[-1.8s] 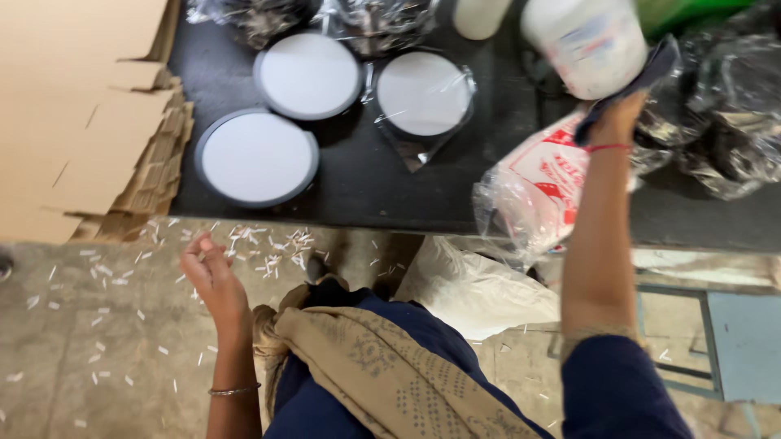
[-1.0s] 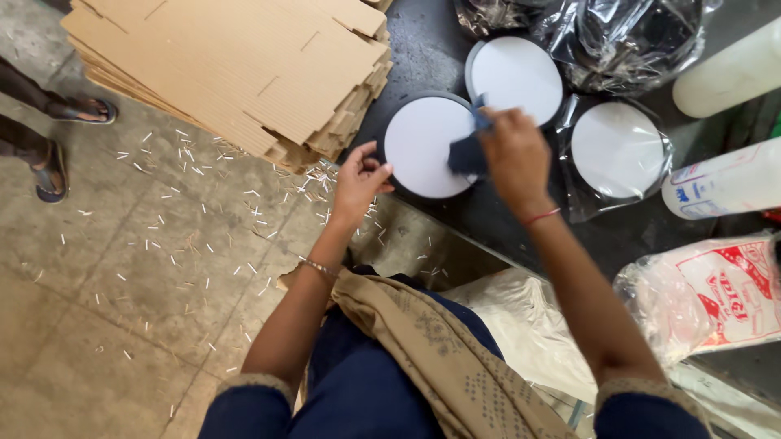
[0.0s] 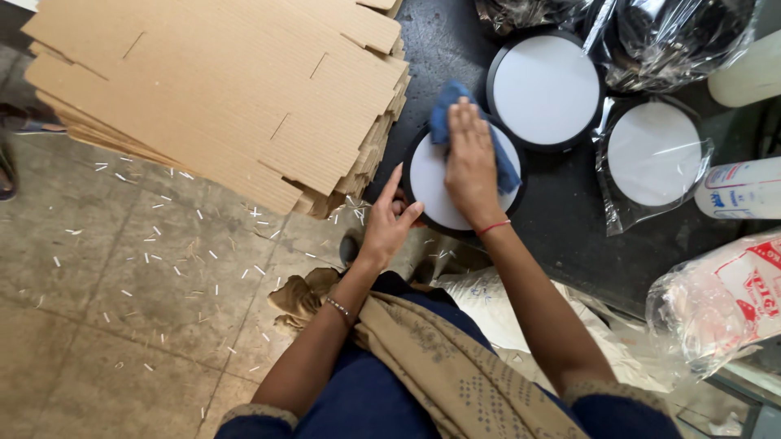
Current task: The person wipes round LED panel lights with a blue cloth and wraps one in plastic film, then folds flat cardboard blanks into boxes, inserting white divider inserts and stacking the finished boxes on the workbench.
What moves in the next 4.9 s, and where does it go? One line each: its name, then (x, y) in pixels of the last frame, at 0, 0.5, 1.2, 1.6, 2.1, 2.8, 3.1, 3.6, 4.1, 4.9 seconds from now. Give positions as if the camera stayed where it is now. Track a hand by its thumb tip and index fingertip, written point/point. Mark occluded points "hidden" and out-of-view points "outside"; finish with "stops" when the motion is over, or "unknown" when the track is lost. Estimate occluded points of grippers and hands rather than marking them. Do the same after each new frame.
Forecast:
blue cloth: (456, 116) (469, 231) (516, 201) (481, 125) (525, 225) (689, 249) (661, 200) (512, 144) (554, 106) (509, 158)
round LED panel light: (461, 177) (467, 169) (472, 173) (469, 173) (473, 173) (587, 230) (599, 230) stops
round LED panel light: (544, 90) (544, 90) (544, 90) (544, 90) (544, 90) (544, 90) (544, 90) (521, 104) stops
left hand: (421, 206)/(401, 166) (412, 184)/(401, 155) (423, 189)/(404, 154) (422, 184)/(406, 153) (422, 187)/(401, 150) (519, 226)/(500, 185) (525, 199)/(512, 173) (464, 135)/(452, 102) (465, 152)/(449, 115) (459, 132)/(449, 107)
right hand: (462, 153)/(456, 109) (457, 250)/(437, 235) (516, 214)/(494, 202) (465, 144)/(442, 126) (514, 239)/(491, 230) (696, 249)/(714, 231) (667, 202)/(682, 181) (524, 146)/(507, 114) (539, 124)/(545, 82) (509, 172)/(490, 151)

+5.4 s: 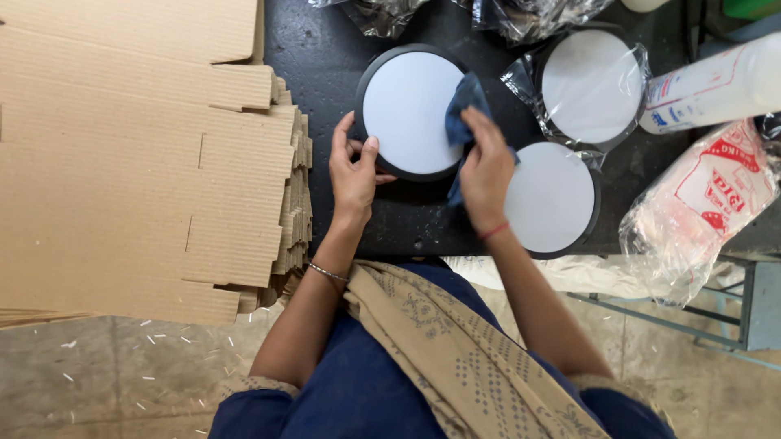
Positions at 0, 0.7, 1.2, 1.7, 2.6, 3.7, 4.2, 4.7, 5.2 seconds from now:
blue cloth: (467, 122) (504, 183) (614, 115) (631, 144) stops
clear plastic bag: hidden hidden hidden hidden (655, 290) (407, 372) (375, 381) (370, 404) (398, 347)
left hand: (375, 138)/(354, 112) (350, 140)/(335, 123) (417, 165)/(407, 141) (542, 230)/(536, 216) (618, 305)/(627, 297) (389, 356)/(370, 336) (324, 374)/(333, 368) (272, 342)/(283, 352) (332, 304)/(317, 279)
right hand: (481, 144)/(464, 114) (524, 196)/(515, 163) (632, 125)/(636, 108) (604, 258)/(617, 244) (663, 310)/(685, 299) (434, 335)/(434, 325) (398, 342)/(397, 346) (452, 404)/(452, 400) (440, 364)/(426, 360)

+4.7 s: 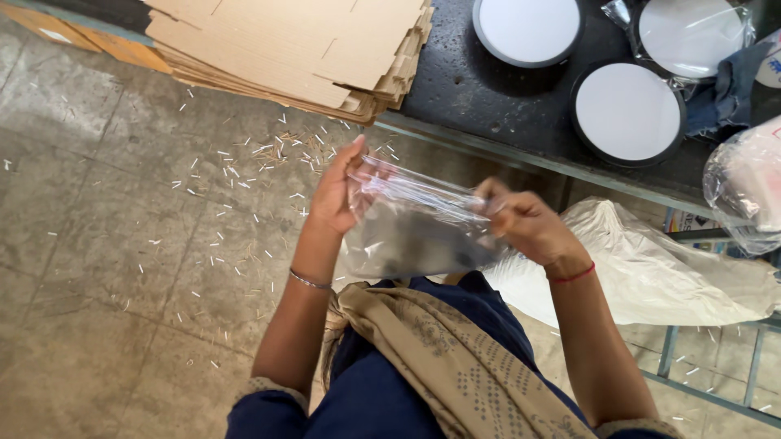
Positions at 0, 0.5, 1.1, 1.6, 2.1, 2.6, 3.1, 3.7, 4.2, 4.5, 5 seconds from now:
round LED panel light: (627, 112) (627, 112) (627, 112) (634, 93) (623, 138) (594, 160) (609, 136) (584, 147) (592, 141) (574, 142) (600, 128)
clear plastic bag: (421, 219) (458, 187) (513, 164) (528, 128) (537, 169) (564, 108) (626, 87) (593, 133) (603, 143) (574, 150) (605, 127)
left hand: (359, 143)/(363, 160) (415, 129)/(406, 117) (459, 150)/(492, 112) (489, 103)/(518, 65) (550, 111)/(587, 58) (657, 165)/(705, 137) (582, 153)/(590, 139) (716, 151)/(701, 91) (728, 178)/(732, 172) (652, 200)/(672, 137) (615, 157)/(656, 141)
right hand: (500, 217)/(498, 231) (495, 196)/(482, 197) (563, 167)/(556, 148) (657, 133)/(656, 112) (717, 114)/(704, 104) (677, 148)/(668, 118) (687, 143)/(686, 120) (660, 153)/(655, 140) (655, 154)/(661, 130) (644, 146)/(636, 129) (657, 145)/(640, 135)

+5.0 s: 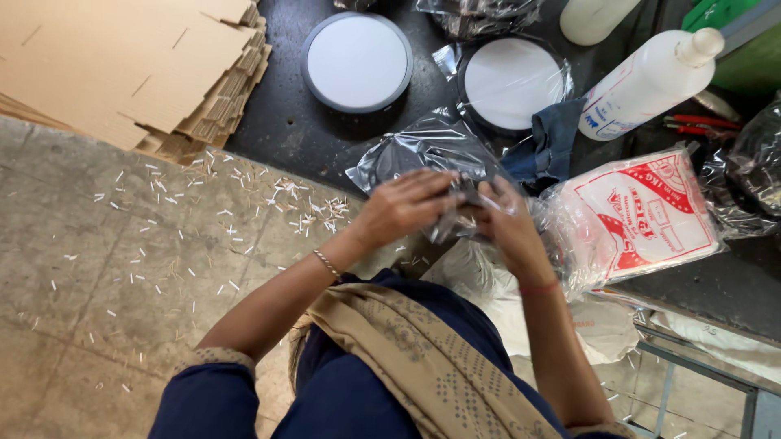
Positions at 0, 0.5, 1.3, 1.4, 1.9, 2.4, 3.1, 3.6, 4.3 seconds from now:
round LED panel light: (430, 173) (405, 151) (382, 143) (383, 139) (384, 140) (392, 144) (387, 144) (381, 138) (502, 49)
clear plastic bag: (430, 173) (414, 119) (396, 122) (397, 119) (395, 119) (401, 129) (396, 132) (387, 130) (502, 46)
left hand: (441, 203)/(461, 192) (395, 118)/(398, 66) (403, 73)/(408, 74) (404, 62)/(408, 64) (404, 59)/(405, 57) (404, 70)/(410, 69) (402, 97)/(422, 72) (380, 107)/(395, 102) (400, 52)/(402, 39)
right hand: (480, 193)/(472, 181) (539, 57)/(547, 39) (431, 107)/(422, 108) (432, 110)/(421, 103) (422, 109)/(419, 110) (429, 116)/(415, 106) (426, 112)/(416, 110) (409, 100)/(409, 110) (498, 100)/(530, 74)

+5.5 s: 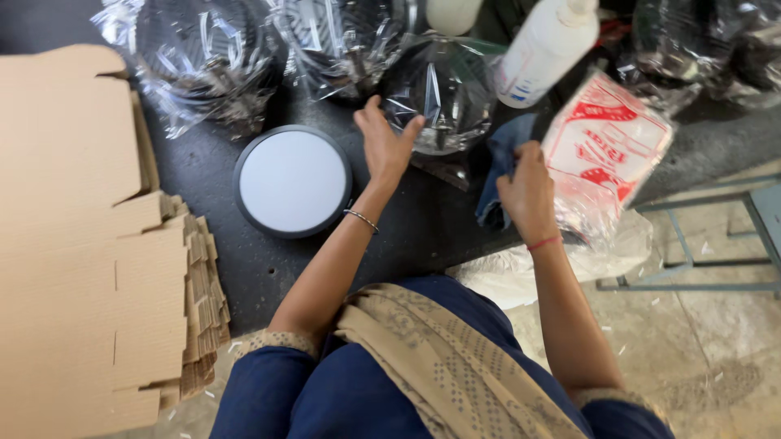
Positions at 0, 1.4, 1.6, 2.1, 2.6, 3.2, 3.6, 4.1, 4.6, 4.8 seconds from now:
clear plastic bag: hidden hidden hidden hidden hidden (573, 244) (558, 266) (503, 209) (705, 279) (722, 314)
left hand: (423, 116)/(375, 93) (536, 216)/(568, 187) (542, 217)/(569, 188) (543, 229)/(567, 202) (538, 223)/(552, 209) (526, 233)/(535, 213) (543, 244)/(544, 221) (480, 257)/(477, 229) (483, 263)/(500, 265) (555, 238)/(572, 210)
right hand: (507, 175)/(521, 152) (568, 206)/(571, 188) (568, 207)/(570, 190) (573, 201)/(584, 193) (575, 202)/(582, 195) (574, 289)/(573, 286) (635, 312)/(637, 312) (541, 239)/(541, 233) outside outside

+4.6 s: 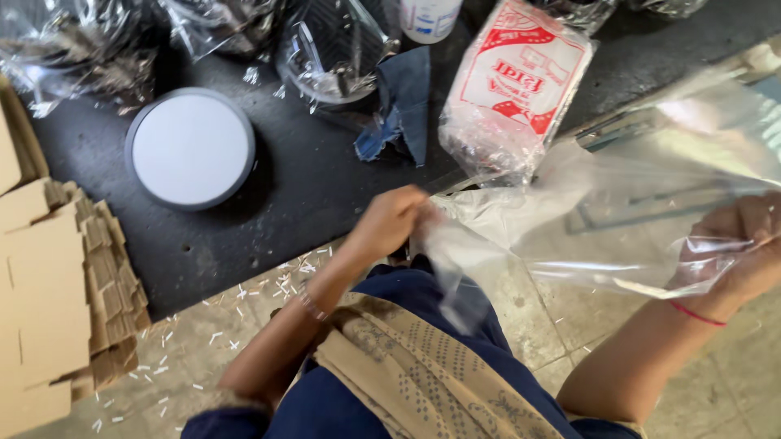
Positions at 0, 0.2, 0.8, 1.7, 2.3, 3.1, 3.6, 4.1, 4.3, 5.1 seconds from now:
clear plastic bag: (635, 201) (652, 234) (651, 241) (503, 205) (276, 300) (230, 361) (241, 368) (234, 344) (274, 324) (203, 253)
left hand: (410, 213)/(427, 213) (482, 178)/(495, 147) (506, 142)/(516, 126) (467, 179)/(459, 144) (232, 307)/(153, 297) (127, 351)/(164, 350) (108, 349)/(136, 365) (110, 310)/(134, 320) (179, 302)/(213, 342) (104, 262)/(149, 222)
right hand: outside/(765, 239) outside/(767, 255) (722, 238)/(726, 248) (484, 175)/(487, 153) (321, 198)/(312, 193) (212, 303)/(225, 307) (221, 313)/(218, 320) (297, 279)/(318, 277) (294, 264)/(318, 263) (262, 194)/(249, 181)

